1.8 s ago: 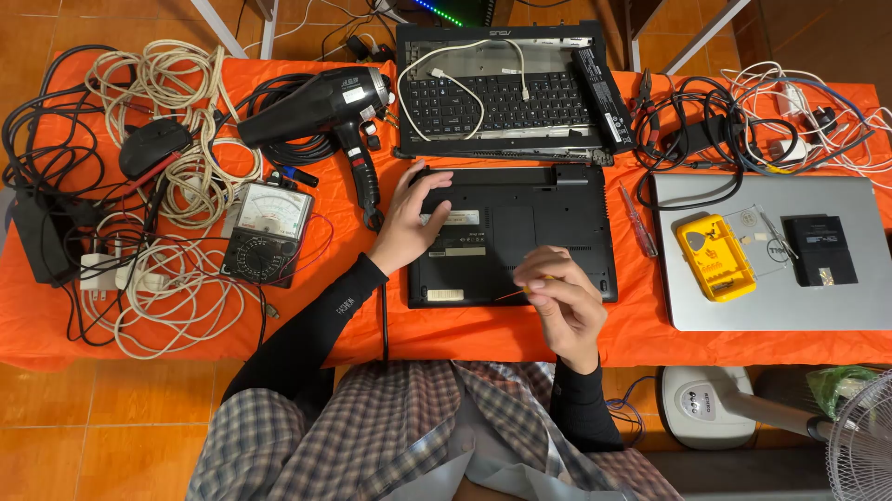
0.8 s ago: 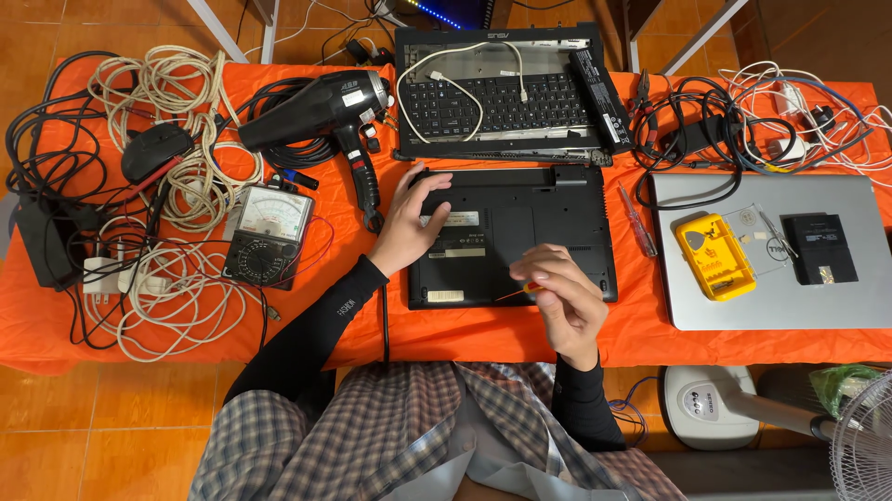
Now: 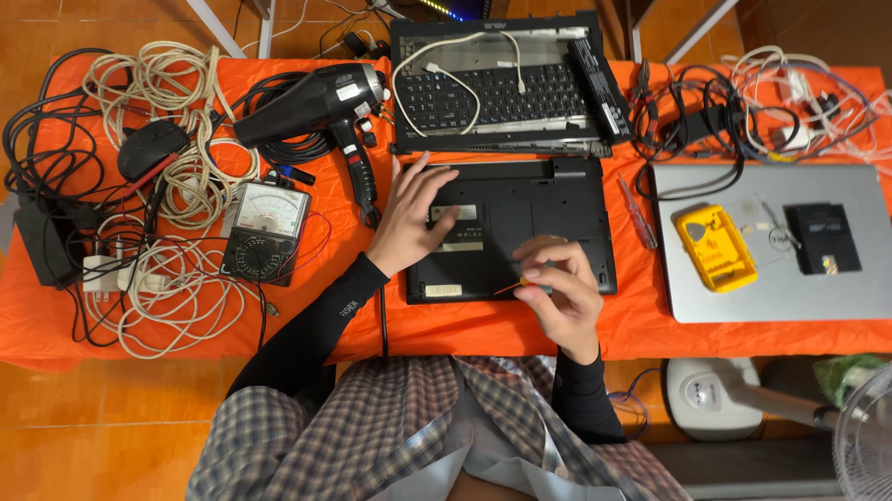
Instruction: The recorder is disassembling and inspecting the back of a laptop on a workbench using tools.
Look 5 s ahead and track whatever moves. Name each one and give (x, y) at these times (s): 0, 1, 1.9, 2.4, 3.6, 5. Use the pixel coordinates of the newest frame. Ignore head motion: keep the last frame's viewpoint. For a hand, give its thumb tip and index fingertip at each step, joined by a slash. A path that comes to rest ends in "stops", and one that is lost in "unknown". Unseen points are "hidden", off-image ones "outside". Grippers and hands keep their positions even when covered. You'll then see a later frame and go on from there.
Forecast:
small yellow-handled screwdriver: (524, 284) (512, 280) (515, 271) (494, 272) (500, 280) (505, 281)
left hand: (455, 211)/(454, 172) (518, 226)/(512, 171) (519, 229)/(514, 173) (511, 229)/(509, 175) (511, 231)/(511, 177) (508, 209)/(504, 178)
right hand: (515, 290)/(525, 276) (508, 285)/(508, 272) (504, 280)/(511, 263) (490, 280)/(489, 265) (495, 291)/(502, 275) (500, 290)/(505, 277)

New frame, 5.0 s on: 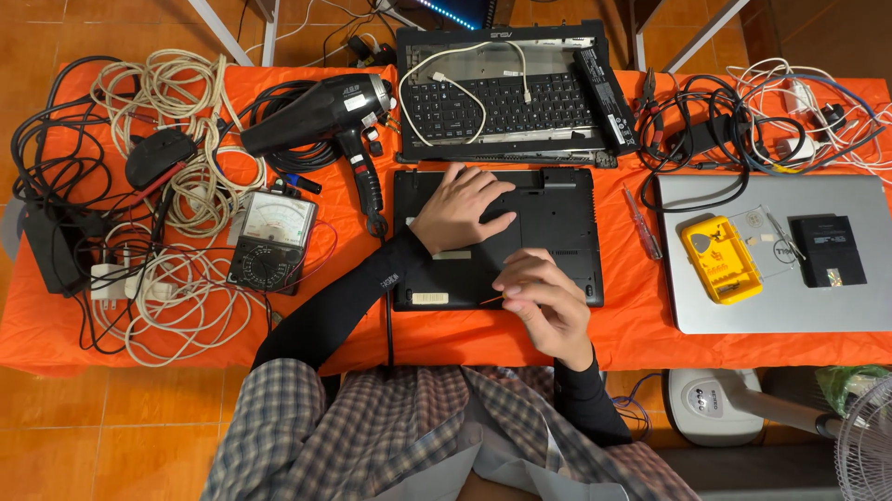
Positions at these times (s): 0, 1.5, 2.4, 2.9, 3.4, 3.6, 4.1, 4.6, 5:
left hand: (511, 220)/(508, 188) (509, 219)/(507, 188) (509, 219)/(507, 187) (510, 219)/(507, 188) (510, 219)/(507, 187) (512, 212)/(509, 180) (807, 498)/(845, 496) (628, 452)/(683, 496) (469, 166)/(467, 151)
right hand: (503, 305)/(509, 291) (497, 307)/(509, 293) (502, 315)/(504, 293) (505, 310)/(509, 292) (506, 312)/(510, 298) (498, 317)/(509, 302) (514, 336)/(510, 307) (506, 314)/(510, 304) (518, 311)/(532, 294)

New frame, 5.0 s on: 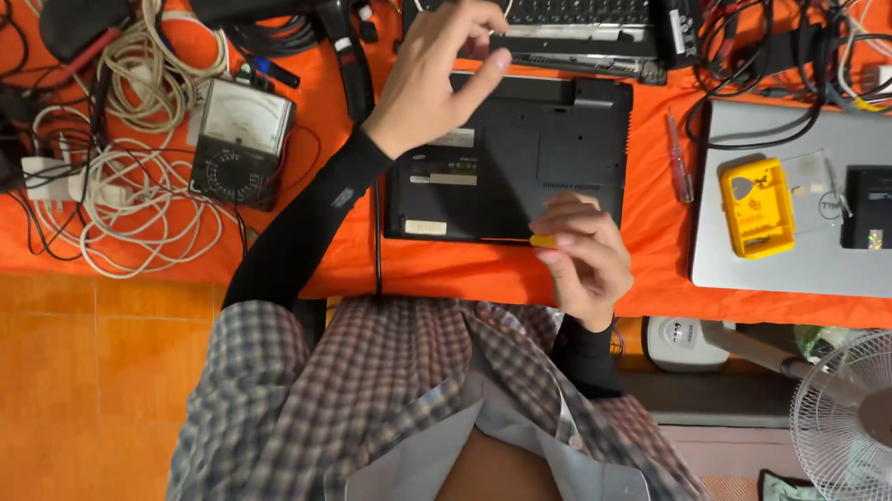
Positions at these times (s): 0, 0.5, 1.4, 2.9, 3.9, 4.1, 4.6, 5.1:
small yellow-handled screwdriver: (535, 241) (535, 221) (531, 239) (520, 257) (517, 259) (519, 259) (523, 258) (530, 253)
left hand: (497, 56)/(498, 32) (489, 78)/(461, 96) unknown
right hand: (538, 251)/(559, 234) (542, 236)/(565, 209) (531, 250)/(543, 226) (513, 274)/(517, 247) (507, 267)/(515, 253) (514, 267)/(517, 250) (521, 261)/(519, 244) (521, 259)/(521, 239)

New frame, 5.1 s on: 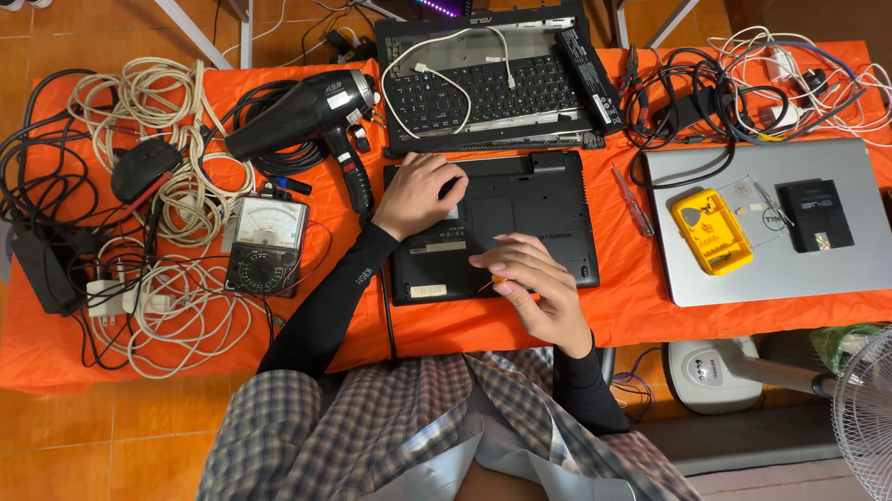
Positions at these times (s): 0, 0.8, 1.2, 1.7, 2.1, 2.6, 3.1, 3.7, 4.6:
right hand: (493, 286)/(489, 268) (492, 300)/(497, 274) (497, 297)/(502, 284) (491, 297)/(499, 279) (495, 295)/(496, 276) (500, 294)/(497, 273) (498, 294)/(499, 277) stops

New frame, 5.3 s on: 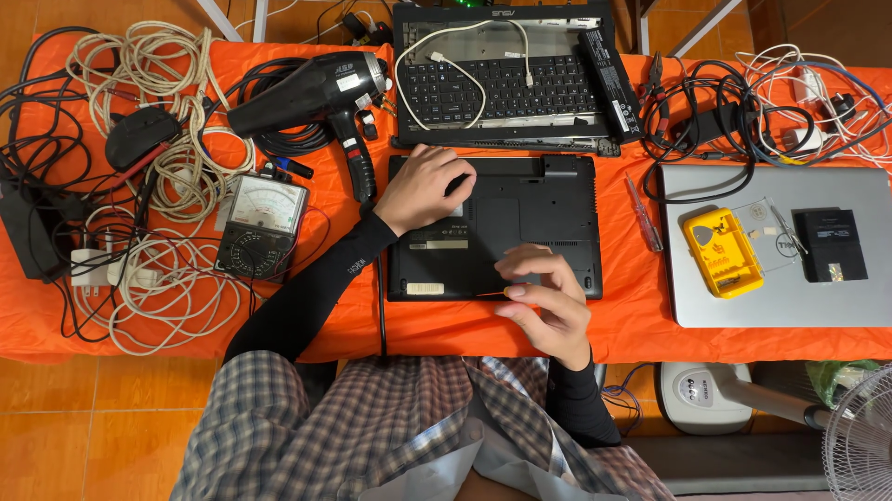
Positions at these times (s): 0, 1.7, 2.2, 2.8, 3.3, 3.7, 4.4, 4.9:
right hand: (500, 310)/(508, 291) (523, 299)/(536, 263) (500, 315)/(517, 288) (517, 303)/(525, 285) (517, 313)/(520, 302) (509, 321)/(515, 305) (498, 329)/(501, 304) (509, 315)/(507, 299)

